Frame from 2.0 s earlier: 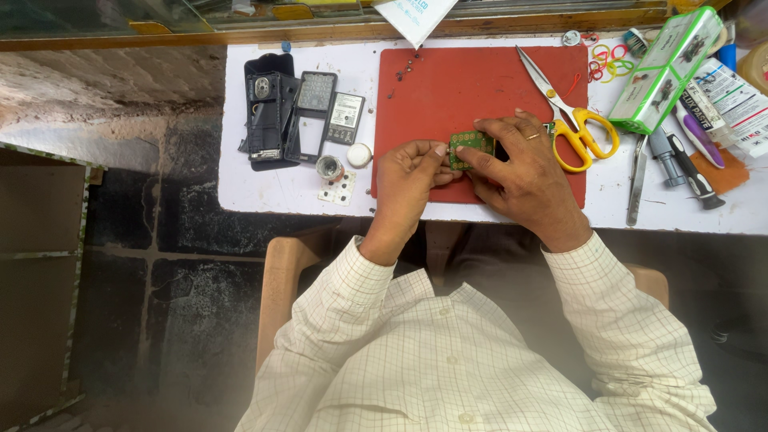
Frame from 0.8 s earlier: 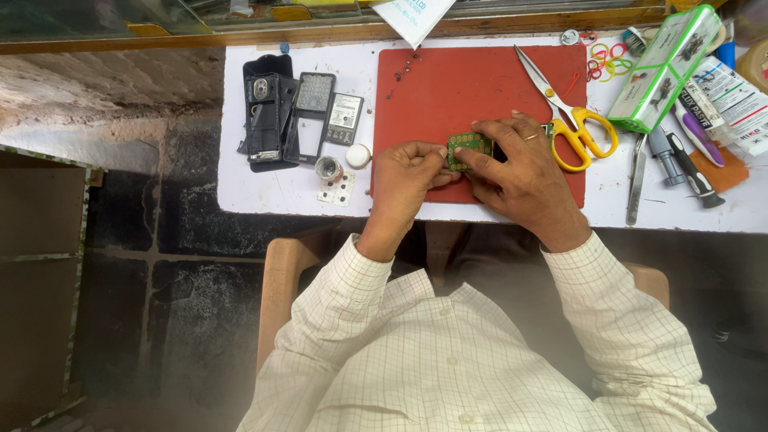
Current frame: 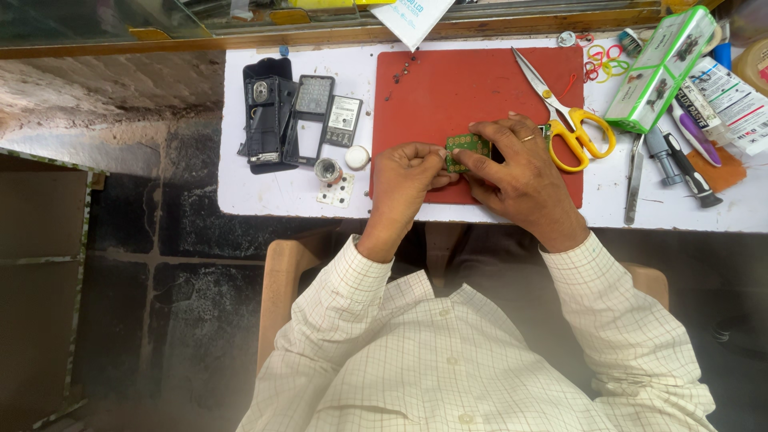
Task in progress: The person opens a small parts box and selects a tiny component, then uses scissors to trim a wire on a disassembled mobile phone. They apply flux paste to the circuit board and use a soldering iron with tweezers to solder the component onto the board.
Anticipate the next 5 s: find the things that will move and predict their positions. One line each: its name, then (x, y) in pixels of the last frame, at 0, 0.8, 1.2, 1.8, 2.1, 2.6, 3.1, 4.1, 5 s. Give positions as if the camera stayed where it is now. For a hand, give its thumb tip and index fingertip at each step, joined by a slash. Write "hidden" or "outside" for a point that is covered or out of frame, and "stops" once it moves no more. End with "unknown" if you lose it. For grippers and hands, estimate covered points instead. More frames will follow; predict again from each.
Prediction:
yellow-handled scissors: (563, 116) (563, 116) (563, 116) (563, 116) (563, 116) (544, 121) (550, 147) (475, 224) (474, 217)
green plastic parts box: (660, 70) (660, 70) (660, 70) (660, 70) (641, 69) (627, 92) stops
right hand: (469, 177)/(460, 155) (468, 178)/(458, 155) (470, 178)/(461, 156) (500, 151)/(507, 130) (586, 147)/(591, 133) (555, 154)/(572, 135) (567, 184)/(563, 170) (487, 245)/(473, 250) (477, 242)/(469, 239)

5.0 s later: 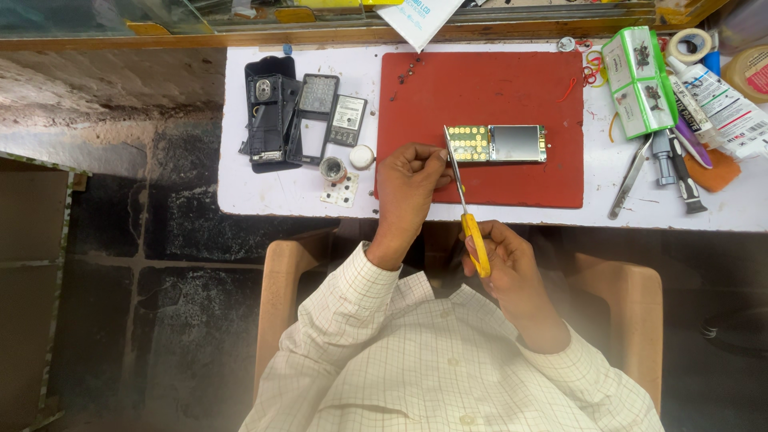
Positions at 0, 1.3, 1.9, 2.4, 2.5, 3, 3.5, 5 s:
yellow-handled scissors: (467, 214) (467, 208) (610, 140) (579, 108) (576, 104) (571, 110) (577, 110) (575, 115)
left hand: (442, 151)/(447, 154) (439, 151)/(445, 155) (431, 147)/(440, 149) (415, 150)/(422, 151) (415, 149)/(422, 152) (431, 148)/(438, 149) (445, 156)/(451, 154) (432, 151)/(435, 154)
right hand: (469, 242)/(461, 240) (471, 235)/(463, 236) (605, 176)/(601, 170) (573, 133)/(598, 129) (567, 131)/(595, 125) (576, 132)/(591, 129) (461, 161)/(454, 158) (575, 150)/(585, 145)

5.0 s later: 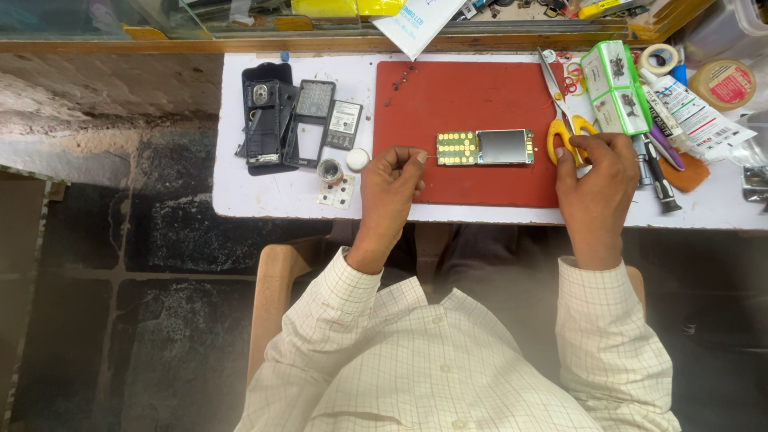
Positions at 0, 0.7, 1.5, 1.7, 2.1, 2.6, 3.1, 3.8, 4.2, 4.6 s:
yellow-handled scissors: (563, 116) (564, 120) (446, 215) (441, 217) (437, 215) stops
left hand: (422, 155)/(425, 158) (417, 155)/(422, 159) (413, 147)/(421, 145) (413, 150)/(420, 150) stops
right hand: (563, 153)/(573, 147) (565, 151)/(583, 149) (458, 243)/(435, 239) (448, 241)/(431, 239) (437, 240)/(429, 239) (436, 240)/(432, 239) stops

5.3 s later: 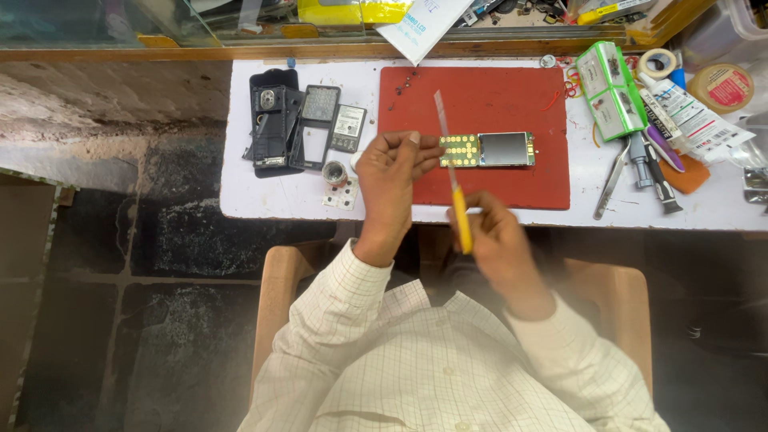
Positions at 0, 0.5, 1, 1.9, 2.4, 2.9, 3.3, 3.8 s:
yellow-handled scissors: (456, 187) (572, 121) stops
left hand: (411, 134)/(417, 136) (403, 146)/(407, 147) (420, 156)/(420, 157) (422, 161)/(421, 162) (424, 167)/(422, 166) (422, 172)/(419, 172) (408, 174)/(405, 168) (408, 162)/(409, 155)
right hand: (459, 215)/(457, 212) (570, 146)/(596, 139) (572, 147)/(593, 143) (485, 186)/(488, 183) (468, 178)/(464, 173) (497, 188)/(498, 182) (654, 196)/(652, 188) outside

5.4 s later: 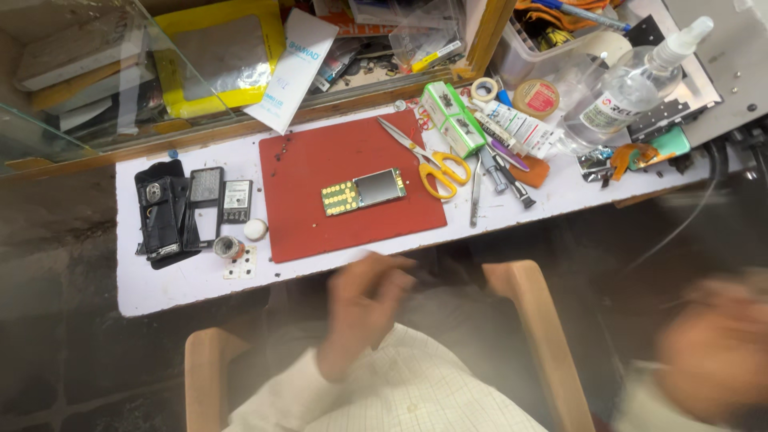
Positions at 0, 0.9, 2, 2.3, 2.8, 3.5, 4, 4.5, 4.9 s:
soldering iron: hidden (341, 245) (383, 211) (384, 217) (323, 272) (341, 297) (338, 301) (337, 302) (345, 315)
flux paste syringe: (494, 130) (494, 130) (494, 130) (494, 130) (497, 124) (344, 185) (330, 189) (323, 191) (321, 180)
left hand: (407, 276)/(405, 263) (371, 280)/(368, 275) (409, 251)/(398, 253) (407, 249)/(402, 251) (359, 289)/(361, 286) (374, 318)/(375, 313) (370, 327)/(372, 325) (370, 329)/(372, 327) (375, 344)/(378, 339)
right hand: (737, 289)/outside (596, 166)/(594, 119) (502, 133)/(501, 111) (488, 230)/(489, 217) (495, 139)/(501, 120) (354, 175)/(353, 172) (322, 176)/(327, 179) (303, 184)/(309, 181) (297, 183)/(298, 177)

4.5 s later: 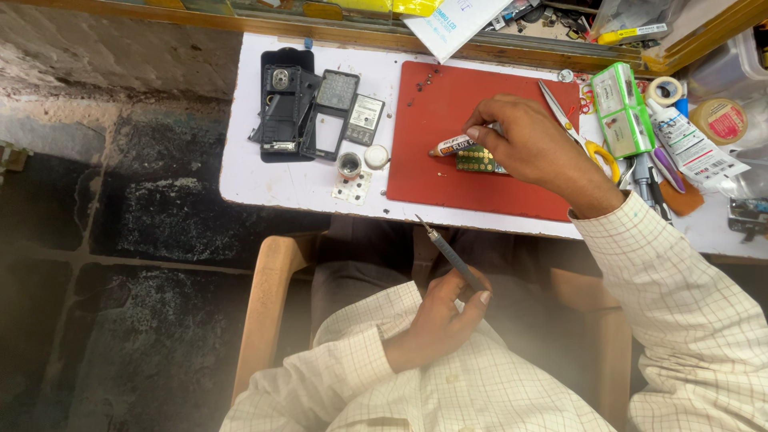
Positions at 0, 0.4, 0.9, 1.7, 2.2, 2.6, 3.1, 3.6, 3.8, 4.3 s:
soldering iron: (455, 259) (461, 274) (464, 256) (543, 224) (590, 236) stops
flux paste syringe: (461, 143) (467, 132) (526, 86) (534, 90) stops
tiny wired phone component: (439, 174) (439, 174) (439, 174) hidden hidden hidden (449, 155) hidden hidden hidden
left hand: (486, 296)/(485, 294) (490, 312)/(489, 307) (499, 290)/(497, 287) (571, 276)/(563, 273) (451, 179)/(449, 176) (455, 174)/(451, 172) (441, 157)/(434, 156) (433, 154)/(429, 156) stops
right hand: (472, 132)/(474, 130) (477, 131)/(477, 124) (541, 92)/(544, 83) (570, 305)/(585, 264) (635, 316)/(625, 269) (636, 320)/(625, 275) stops

